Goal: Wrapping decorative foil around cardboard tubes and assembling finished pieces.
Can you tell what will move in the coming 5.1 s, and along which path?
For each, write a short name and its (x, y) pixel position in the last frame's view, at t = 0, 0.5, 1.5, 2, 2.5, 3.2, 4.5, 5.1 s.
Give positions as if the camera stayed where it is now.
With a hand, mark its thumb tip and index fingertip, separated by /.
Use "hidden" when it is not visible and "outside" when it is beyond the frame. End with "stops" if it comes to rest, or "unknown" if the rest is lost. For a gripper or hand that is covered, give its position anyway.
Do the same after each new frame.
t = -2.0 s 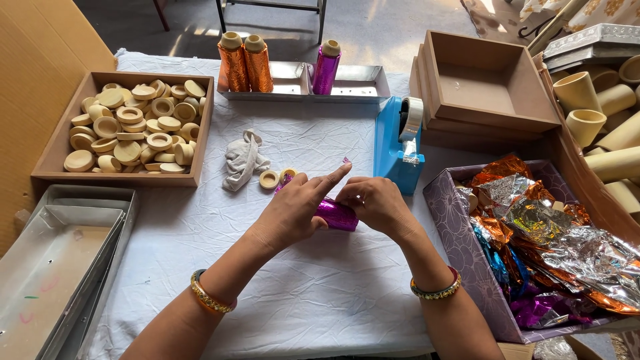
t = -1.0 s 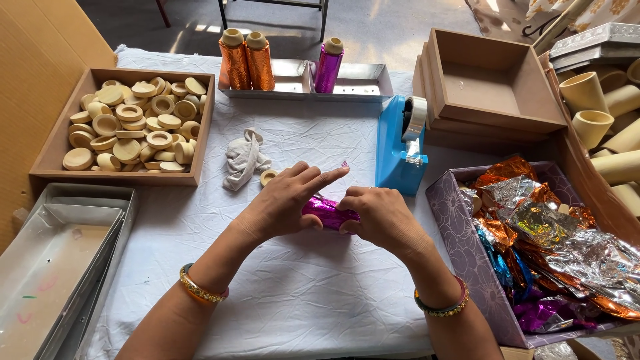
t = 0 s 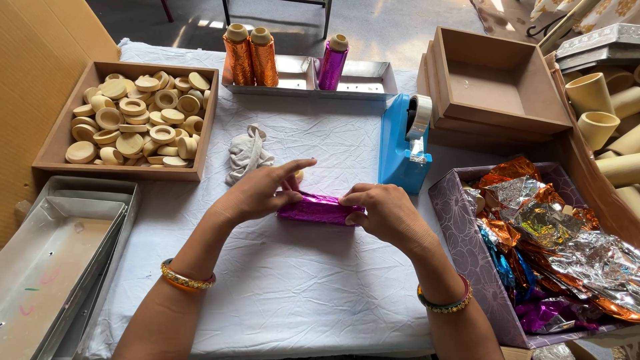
purple foil-wrapped tube: (318, 209) (329, 211) (332, 213) (329, 213) (331, 211) stops
small piece of clear tape: (344, 167) (344, 169) (347, 180) (353, 186) (339, 195) (334, 199) hidden hidden
left hand: (299, 201)/(316, 158) (321, 227)/(348, 172) (320, 217)/(350, 182) (320, 218)/(345, 172) (320, 217)/(343, 167) (322, 217)/(343, 167) (326, 221)/(344, 171) (326, 220)/(343, 170)
right hand: (345, 219)/(339, 206) (345, 223)/(343, 205) (353, 186)/(344, 166) (354, 184)/(352, 182) (343, 197)/(342, 193) (335, 199)/(338, 195) (577, 264)/(582, 252) (535, 266)/(532, 262)

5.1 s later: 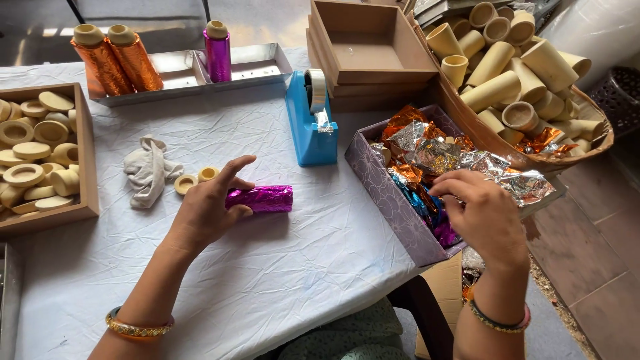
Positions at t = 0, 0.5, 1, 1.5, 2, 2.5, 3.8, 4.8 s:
right hand: (435, 194)/(432, 191) (327, 136)/(326, 125) (330, 117)/(332, 119) (318, 129)/(323, 126) (332, 112)/(331, 101) (336, 105)/(332, 97) (323, 118)/(327, 107) (328, 117)/(324, 92)

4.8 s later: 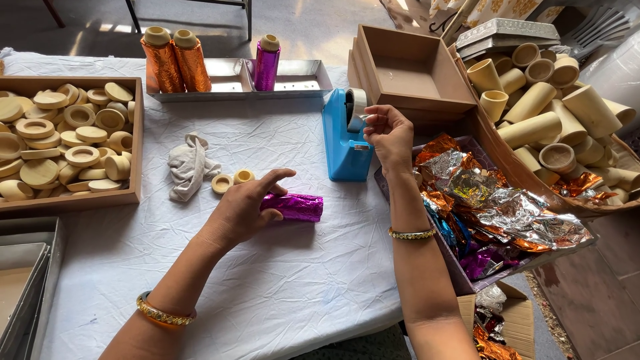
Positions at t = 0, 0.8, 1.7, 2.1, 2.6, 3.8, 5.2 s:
right hand: (364, 136)/(364, 113) (357, 129)/(364, 116) (360, 133)/(362, 118) (356, 130)/(362, 117) (366, 125)/(367, 115) (363, 144)/(368, 141) (357, 154)/(361, 154)

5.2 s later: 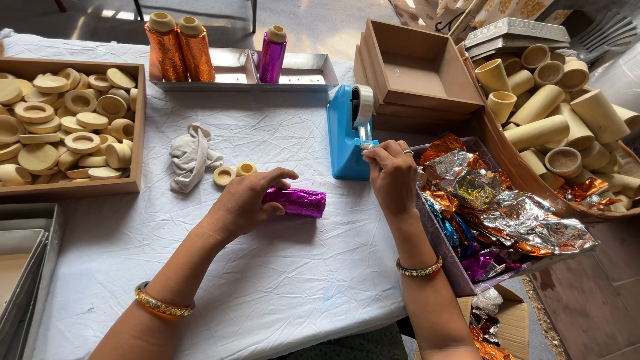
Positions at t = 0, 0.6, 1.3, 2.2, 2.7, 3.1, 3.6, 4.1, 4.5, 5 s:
purple foil-wrapped tube: (293, 201) (294, 201) (291, 201) (293, 204) (292, 204) (292, 205) (289, 201) (289, 201) (282, 191) (271, 182)
left hand: (285, 210)/(298, 177) (284, 210)/(297, 175) (284, 211)/(297, 176) (283, 213)/(299, 166) (283, 212)/(299, 166) (284, 213)/(300, 167) (283, 210)/(299, 166) (281, 210)/(298, 163) (282, 214)/(287, 149) (271, 171)/(268, 143)
right hand: (364, 153)/(367, 153) (363, 157)/(368, 158) (362, 155)/(369, 153) (296, 185)/(297, 181) (292, 195)/(293, 190) (295, 201)/(291, 193) (300, 233)/(286, 198) (291, 219)/(289, 176) (291, 207)/(289, 169) (284, 206)/(276, 166)

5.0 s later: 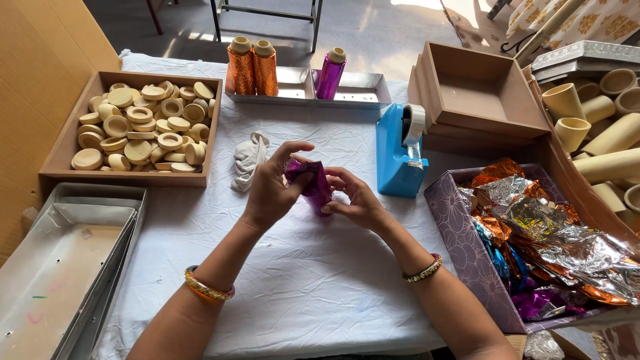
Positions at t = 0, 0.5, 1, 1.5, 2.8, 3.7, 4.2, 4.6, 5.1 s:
purple foil-wrapped tube: (313, 186) (325, 184) (327, 186) (329, 186) (332, 142) (323, 129) stops
flat wooden ring: (272, 176) (272, 176) (272, 176) (272, 176) (272, 176) (282, 177) (283, 179) (280, 163) (291, 192)
tapered wooden cap: (292, 175) (292, 175) (292, 175) (292, 175) (292, 175) (292, 175) (292, 175) (296, 183) (316, 186)
left hand: (314, 176)/(314, 150) (328, 177)/(312, 162) (332, 189)/(324, 185) (332, 188)/(333, 173) (277, 163)/(281, 129) (279, 183)/(290, 166) (284, 186)/(291, 164) (276, 156)/(281, 154) (264, 155)/(253, 137)
right hand: (323, 210)/(319, 172) (323, 205)/(336, 170) (324, 200)/(339, 171) (322, 201)/(340, 173) (325, 151)/(345, 111) (321, 136)/(325, 101) (316, 135)/(328, 100) (298, 190)/(289, 173) (306, 196)/(310, 180)

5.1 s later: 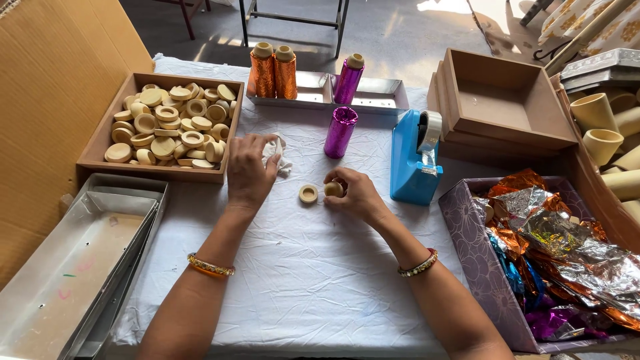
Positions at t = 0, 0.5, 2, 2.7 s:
white cloth rag: (274, 155) (325, 152) (325, 181) (331, 200)
left hand: (283, 157)/(273, 139) (320, 171)/(322, 157) (306, 175)/(323, 166) (321, 175)/(332, 165)
right hand: (323, 199)/(327, 183) (320, 184)/(314, 166) (315, 195)/(309, 172) (324, 188)/(324, 176)

